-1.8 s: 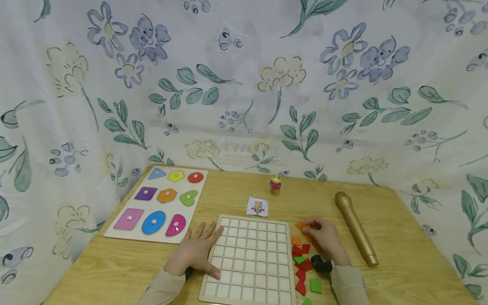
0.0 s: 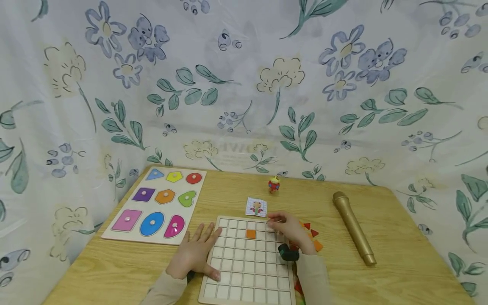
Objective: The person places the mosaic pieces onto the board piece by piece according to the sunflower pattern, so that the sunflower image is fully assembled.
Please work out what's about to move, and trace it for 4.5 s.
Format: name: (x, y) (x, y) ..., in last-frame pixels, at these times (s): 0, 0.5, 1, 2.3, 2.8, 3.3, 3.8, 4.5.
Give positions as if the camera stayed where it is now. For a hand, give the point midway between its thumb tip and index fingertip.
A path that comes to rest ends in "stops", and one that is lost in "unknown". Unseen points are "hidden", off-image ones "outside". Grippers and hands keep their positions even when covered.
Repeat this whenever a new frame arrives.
orange square tile: (298, 225) (298, 225) (299, 224) (264, 241) (261, 245) stops
right hand: (263, 220) (297, 217) (295, 224) (259, 237) (255, 241) (280, 228) (301, 231) (302, 237)

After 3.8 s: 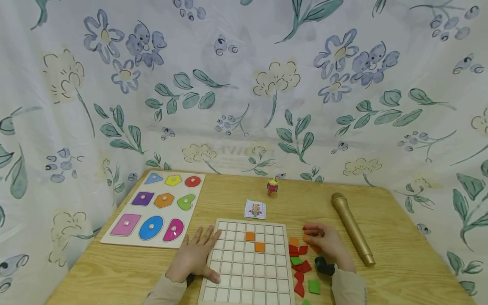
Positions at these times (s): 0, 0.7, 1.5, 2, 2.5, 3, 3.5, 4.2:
orange round tile: hidden (308, 239) (259, 240) (250, 246) stops
orange square tile: (294, 241) (294, 241) (294, 241) (294, 241) (298, 240) (303, 239) (308, 238) (271, 228)
right hand: (300, 232) (301, 238) (254, 236) (244, 241) (272, 230) (294, 238) (304, 240) (269, 228)

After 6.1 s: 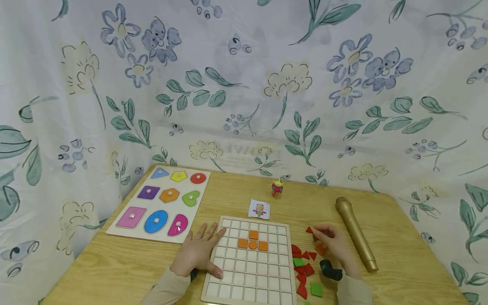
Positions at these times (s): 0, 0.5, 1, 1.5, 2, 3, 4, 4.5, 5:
orange square tile: (321, 249) (321, 249) (320, 249) (321, 247) (303, 233) (253, 253) stops
right hand: (310, 230) (320, 239) (314, 246) (313, 248) (299, 234) (248, 251) (255, 244) (308, 228) (310, 236)

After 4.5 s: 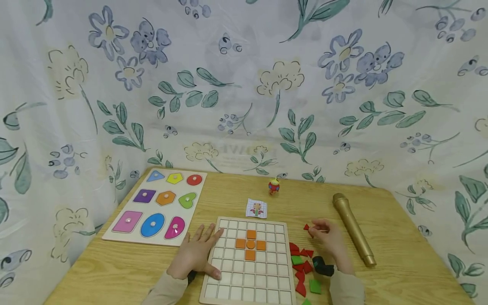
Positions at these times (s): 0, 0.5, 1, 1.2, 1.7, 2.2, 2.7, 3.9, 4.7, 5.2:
red triangle tile: (312, 234) (312, 233) (312, 234) (312, 235) (290, 229) (260, 235) stops
red triangle tile: (307, 227) (307, 227) (307, 227) (307, 227) (307, 227) (307, 227) (307, 227) (305, 227) (293, 228) (293, 226)
right hand: (305, 226) (308, 234) (306, 237) (307, 236) (286, 229) (255, 231) (252, 233) (302, 224) (296, 227) (290, 227)

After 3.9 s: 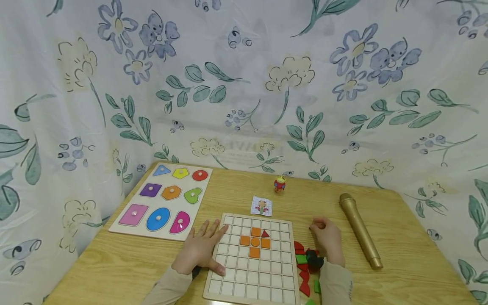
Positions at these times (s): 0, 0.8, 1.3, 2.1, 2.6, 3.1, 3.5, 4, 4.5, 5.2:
red triangle tile: (311, 227) (298, 227) (299, 225) (296, 225) (263, 227) (247, 233) stops
right hand: (308, 224) (302, 227) (296, 226) (291, 225) (259, 226) (242, 231) (243, 229) (275, 216) (301, 234) (301, 252)

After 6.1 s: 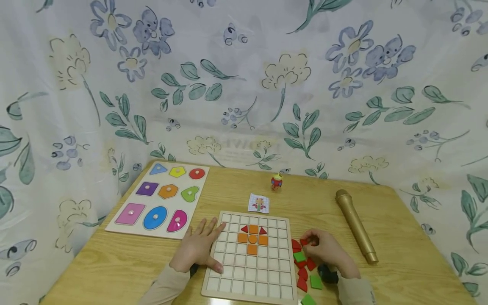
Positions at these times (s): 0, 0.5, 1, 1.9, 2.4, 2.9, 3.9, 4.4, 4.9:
red triangle tile: (304, 241) (269, 245) (262, 248) (261, 249) (261, 249) (261, 249) (261, 249) (261, 249) hidden
red triangle tile: (311, 249) (311, 249) (311, 249) (311, 249) (305, 240) (285, 232) (269, 232) (270, 228) (238, 247)
right hand: (297, 245) (263, 248) (256, 250) (302, 249) (298, 243) (279, 235) (262, 234) (262, 233) (232, 248)

